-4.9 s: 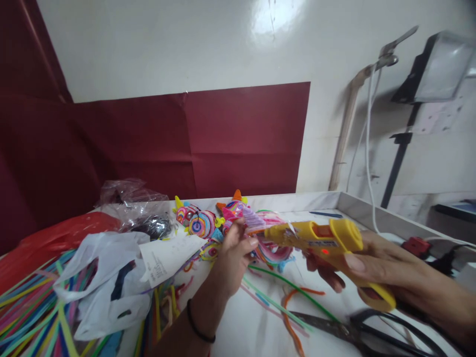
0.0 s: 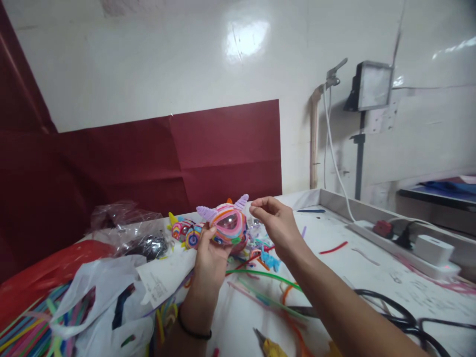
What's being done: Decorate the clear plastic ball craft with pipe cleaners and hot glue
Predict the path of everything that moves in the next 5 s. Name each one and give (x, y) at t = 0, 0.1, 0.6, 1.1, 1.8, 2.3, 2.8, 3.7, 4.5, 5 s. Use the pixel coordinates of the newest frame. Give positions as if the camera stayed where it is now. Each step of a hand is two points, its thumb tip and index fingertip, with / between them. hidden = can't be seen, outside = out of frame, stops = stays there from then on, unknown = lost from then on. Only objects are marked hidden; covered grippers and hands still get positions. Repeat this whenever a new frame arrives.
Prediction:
pink pipe-cleaner ball with purple ears: (227, 223) (228, 223) (234, 227) (239, 230) (242, 234) (243, 232) (244, 230) (244, 230) (241, 230) (240, 230)
left hand: (217, 226)/(215, 221) (217, 225)/(215, 220) (224, 227)/(222, 219) (231, 233)/(226, 224) (235, 235)/(228, 222) (234, 231)/(228, 220) (234, 232)/(227, 215) (234, 235)/(225, 224) (231, 231)/(230, 226) (231, 231)/(229, 227)
right hand: (251, 206)/(252, 207) (249, 207)/(250, 207) (248, 217)/(254, 212) (249, 225)/(258, 220) (252, 228)/(263, 227) (251, 225)/(261, 220) (253, 225)/(264, 215) (251, 228)/(262, 215) (248, 223)/(261, 218) (249, 225)/(261, 220)

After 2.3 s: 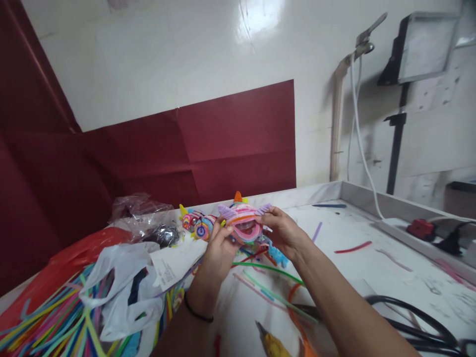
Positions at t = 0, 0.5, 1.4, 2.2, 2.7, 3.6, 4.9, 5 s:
left hand: (236, 225)/(231, 213) (236, 226)/(231, 209) (235, 229)/(228, 218) (233, 225)/(232, 220) (233, 225)/(232, 221) (233, 224)/(232, 220) (232, 226)/(228, 223) (233, 227)/(229, 224)
right hand: (254, 220)/(266, 214) (256, 220)/(269, 209) (253, 223)/(266, 210) (251, 217)/(266, 213) (252, 219)/(266, 215) (253, 220)/(266, 214) (247, 221)/(257, 213) (242, 223)/(256, 212)

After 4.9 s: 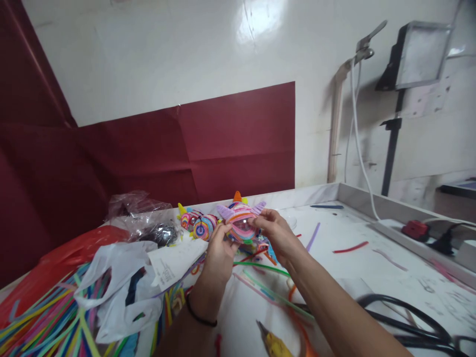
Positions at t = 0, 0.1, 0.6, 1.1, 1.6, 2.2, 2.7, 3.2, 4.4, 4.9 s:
pink pipe-cleaner ball with purple ears: (243, 225) (243, 225) (244, 223) (246, 223) (246, 223) (245, 223) (246, 224) (247, 223) (249, 222) (260, 211)
left hand: (234, 225)/(230, 222) (234, 226)/(230, 222) (237, 226)/(231, 216) (237, 228)/(232, 220) (237, 226)/(233, 218) (237, 228)/(233, 219) (238, 228)/(234, 220) (238, 229)/(235, 224) (238, 227)/(234, 216) (231, 212)/(229, 201)
right hand: (249, 219)/(258, 212) (244, 222)/(257, 211) (239, 225)/(255, 209) (240, 226)/(256, 210) (238, 226)/(253, 213) (238, 226)/(255, 210) (239, 226)/(260, 206) (239, 226)/(262, 207) (245, 224)/(250, 219) (259, 210)/(264, 206)

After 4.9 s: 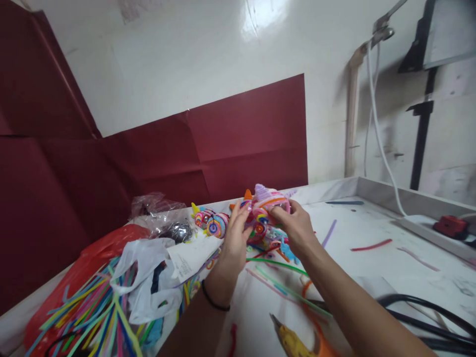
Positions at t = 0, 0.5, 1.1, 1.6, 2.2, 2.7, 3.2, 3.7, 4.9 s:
pink pipe-cleaner ball with purple ears: (270, 208) (285, 197) stops
left hand: (241, 209)/(239, 199) (220, 218)/(215, 213) (226, 233)/(219, 213) unknown
right hand: (268, 207)/(273, 204) (285, 196)/(289, 194) (284, 195)/(295, 188) (284, 195)/(297, 187) (284, 195)/(298, 187) (284, 195)/(295, 186) stops

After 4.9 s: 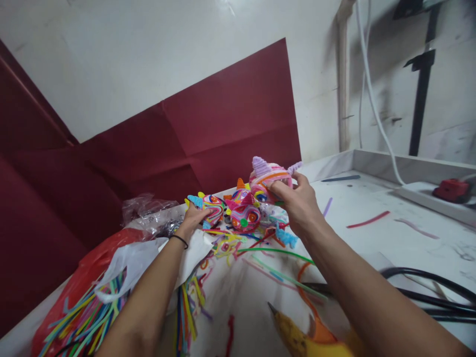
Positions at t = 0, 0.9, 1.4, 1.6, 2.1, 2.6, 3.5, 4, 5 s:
multicolored pipe-cleaner ball with blue ears: (210, 210) (214, 225) (214, 222) (214, 222) (214, 222) (216, 220) (211, 221) stops
yellow pipe cleaner: hidden (201, 248) (208, 228) (203, 229) (166, 223) (153, 227) stops
left hand: (213, 209)/(205, 204) (210, 222)/(212, 199) (193, 208)/(197, 201) (198, 226)/(207, 219) (169, 229)/(174, 229) (201, 220)/(210, 216) (270, 189)/(266, 184) (263, 188)/(258, 186) (263, 188)/(257, 184)

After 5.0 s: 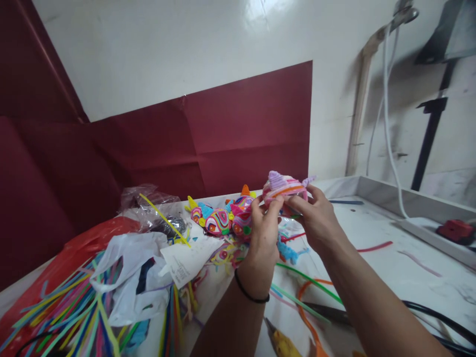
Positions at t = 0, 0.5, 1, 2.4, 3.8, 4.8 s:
pink pipe-cleaner ball with purple ears: (285, 195) (286, 196) (283, 196) (281, 193) (252, 212) (239, 211)
left hand: (280, 197)/(271, 192) (280, 197)/(273, 191) (278, 197)/(272, 190) (276, 196)/(273, 192) (248, 213)/(244, 210) (229, 209)/(231, 206)
right hand: (282, 196)/(294, 184) (281, 197)/(296, 183) (282, 195)/(294, 183) (280, 193)/(295, 180) (258, 212)/(264, 205) outside/(290, 345)

